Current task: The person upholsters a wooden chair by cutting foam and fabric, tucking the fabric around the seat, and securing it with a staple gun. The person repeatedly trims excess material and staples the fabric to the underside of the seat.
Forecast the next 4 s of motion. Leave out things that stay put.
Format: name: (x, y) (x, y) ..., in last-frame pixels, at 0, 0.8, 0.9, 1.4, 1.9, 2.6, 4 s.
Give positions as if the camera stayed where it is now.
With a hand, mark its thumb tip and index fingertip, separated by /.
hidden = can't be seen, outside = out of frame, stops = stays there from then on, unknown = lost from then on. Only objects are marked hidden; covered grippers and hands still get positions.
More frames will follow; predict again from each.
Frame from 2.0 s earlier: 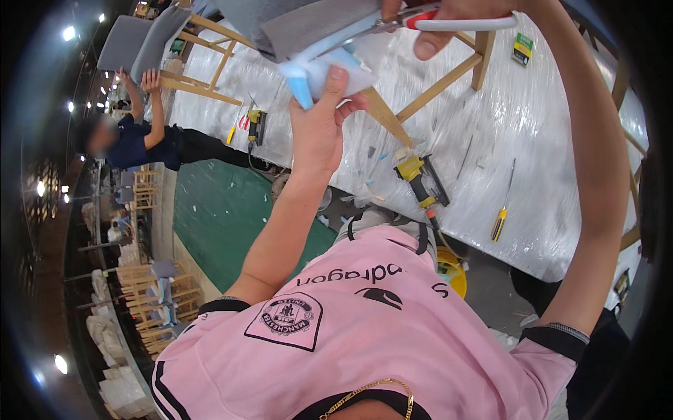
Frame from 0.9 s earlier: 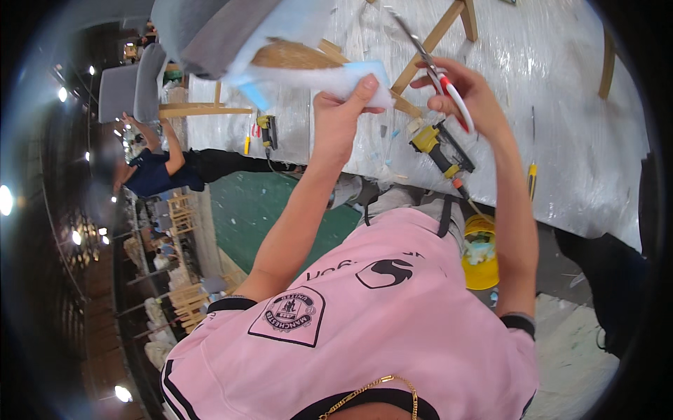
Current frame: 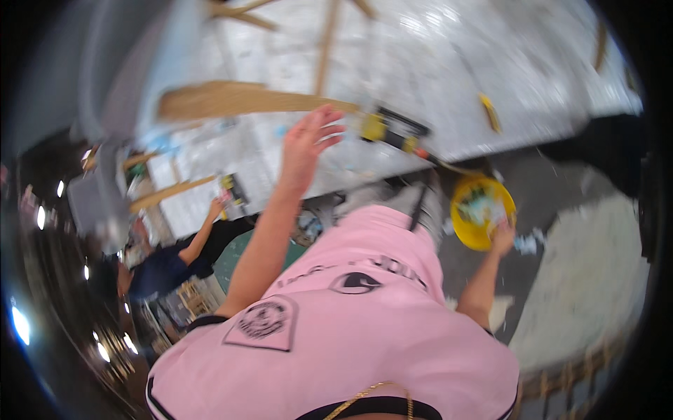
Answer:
red and white scissors: (507, 224) (212, 109) (184, 123) (155, 132) (163, 136) (152, 159) (223, 148)
white and blue padding offcut: (494, 213) (393, 262) (393, 262) (393, 262) hidden hidden hidden
blue foam strip: (158, 73) (209, 78) (210, 76) (208, 73) (202, 76) (204, 68) (228, 49)
left hand: (309, 115)/(322, 107) (178, 111)/(193, 98) (179, 105)/(196, 93) (171, 108)/(199, 88) (170, 113)/(181, 103) (177, 113)/(208, 89) (173, 95)/(194, 75)
right hand: (501, 222)/(509, 222) (270, 102)/(287, 49) (245, 110)/(272, 55) (230, 107)/(246, 39) (215, 126)/(266, 57) (202, 129)/(234, 74) (244, 134)/(252, 112)

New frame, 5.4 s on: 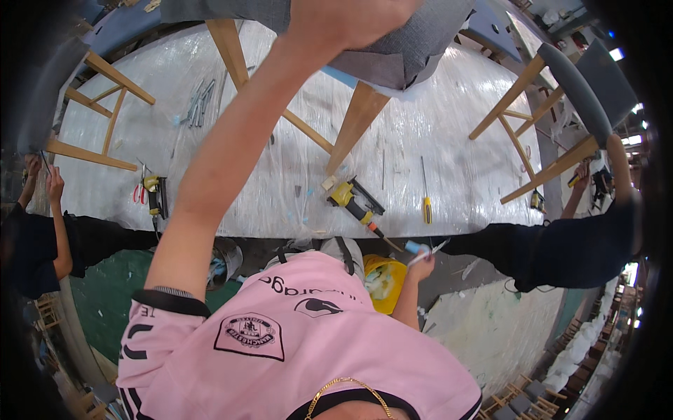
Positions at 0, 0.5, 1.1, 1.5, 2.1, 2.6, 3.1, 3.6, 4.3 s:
red and white scissors: (426, 253) (404, 200) stops
right hand: (422, 246)/(426, 248) (405, 197)/(411, 197) outside outside (453, 8)/(441, 17) outside/(440, 3) (448, 6)/(446, 10) (461, 7)/(451, 11) (465, 13)/(452, 20)

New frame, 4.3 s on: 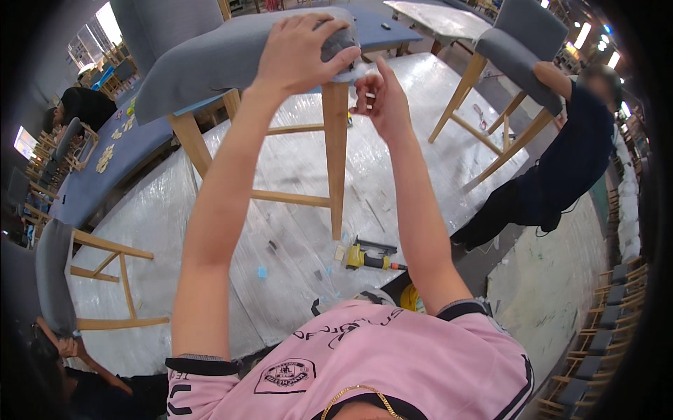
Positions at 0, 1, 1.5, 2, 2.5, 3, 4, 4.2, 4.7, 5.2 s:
red and white scissors: (406, 223) (406, 223) (406, 223) (406, 223) (406, 223) (406, 223) (406, 223) (406, 223) (404, 226) (396, 213)
left hand: (353, 46)/(344, 21) (330, 40)/(334, 11) (330, 40)/(334, 12) (333, 56)/(335, 40) (334, 44)/(340, 38) (338, 46)/(342, 39) (336, 94)/(345, 34) (347, 109)/(346, 57) (363, 195)/(357, 122) (350, 166)/(356, 148)
right hand: (367, 65)/(361, 80) (337, 52)/(326, 64) (325, 51)/(317, 56) (345, 64)/(336, 62) (331, 51)/(328, 62) (331, 61)/(333, 69) (336, 87)/(329, 109) (335, 138)/(330, 150) (402, 239)/(411, 232) (389, 228)/(392, 209)

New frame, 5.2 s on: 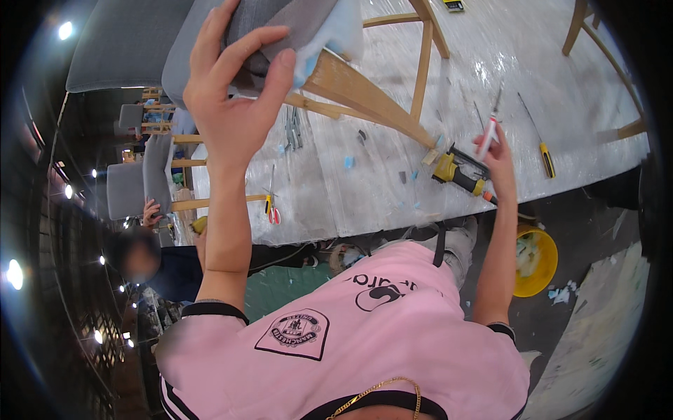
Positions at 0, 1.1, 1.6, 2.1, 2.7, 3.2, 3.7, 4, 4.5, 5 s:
grey upholstered wooden chair: (268, 52) (268, 52) (268, 52) (268, 52) (268, 52) (268, 52) outside outside (274, 6) (278, 12)
red and white scissors: (490, 128) (362, 139) (412, 139) (501, 209) (529, 152) (535, 148) stops
left hand: (289, 55)/(284, 32) (285, 49)/(284, 23) (303, 78)/(298, 55) (466, 202)/(455, 188) (284, 104)/(240, 97) (321, 96)/(292, 87) (275, 52)/(227, 58) (234, 81)/(192, 73) (175, 94)/(177, 86) outside
right hand: (479, 145)/(493, 121) (360, 125)/(368, 92) (404, 138)/(414, 117) (502, 190)/(501, 187) (525, 151)/(534, 144) (514, 113)/(521, 112) outside outside (413, 2)/outside (398, 52)/(390, 30)

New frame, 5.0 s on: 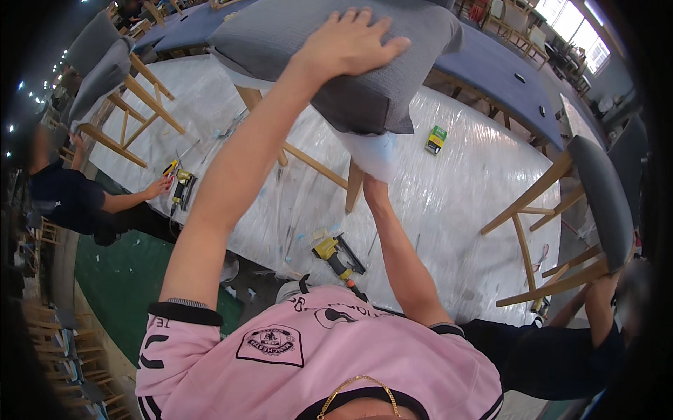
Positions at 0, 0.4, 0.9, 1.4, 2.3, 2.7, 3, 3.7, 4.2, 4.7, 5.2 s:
grey upholstered wooden chair: (336, 84) (313, 99) stops
small white batting tuft: (376, 157) (376, 157) (376, 157) (376, 157) (376, 157) (376, 157) (376, 157) (376, 157) (376, 157) (376, 157) (317, 169)
left hand: (394, 45)/(381, 17) (422, 92)/(424, 51) (361, 130)/(366, 159) (361, 142)/(362, 161) (357, 84)/(352, 43) (374, 131)/(285, 100) (378, 136)/(284, 105) (377, 139)/(298, 101) (325, 138)/(265, 98) (330, 137)/(260, 96) (329, 148)/(283, 96)
right hand: (365, 160)/(376, 142) (433, 125)/(417, 127) (401, 126)/(396, 151) (395, 134)/(384, 155) (359, 151)/(354, 165) (369, 149)/(360, 155) (397, 124)/(399, 116) (355, 47)/(360, 27) (348, 1)/outside (302, 186)/(319, 178) (302, 173)/(313, 179)

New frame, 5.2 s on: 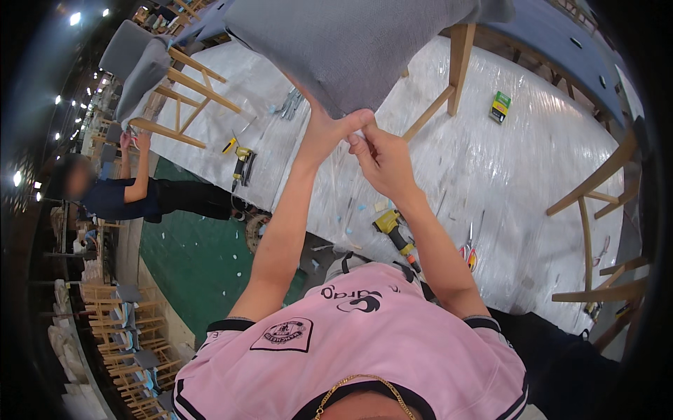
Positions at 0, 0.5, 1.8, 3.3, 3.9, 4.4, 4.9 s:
yellow-handled screwdriver: (474, 251) (474, 251) (474, 251) (474, 255) (455, 188) (431, 150) (419, 137)
small white batting tuft: (355, 136) hidden (421, 180) hidden hidden hidden hidden
left hand: (370, 113)/(318, 65) (362, 107)/(292, 79) (363, 104)/(355, 95) (354, 91)/(343, 80) (354, 101)/(349, 93) (349, 105)/(346, 96) (352, 123)/(361, 108)
right hand: (346, 142)/(359, 148) (388, 192)/(393, 196) (421, 182)/(416, 176) (466, 252)/(475, 252) (440, 191)/(439, 180) (412, 167)/(411, 166) (401, 152)/(399, 154)

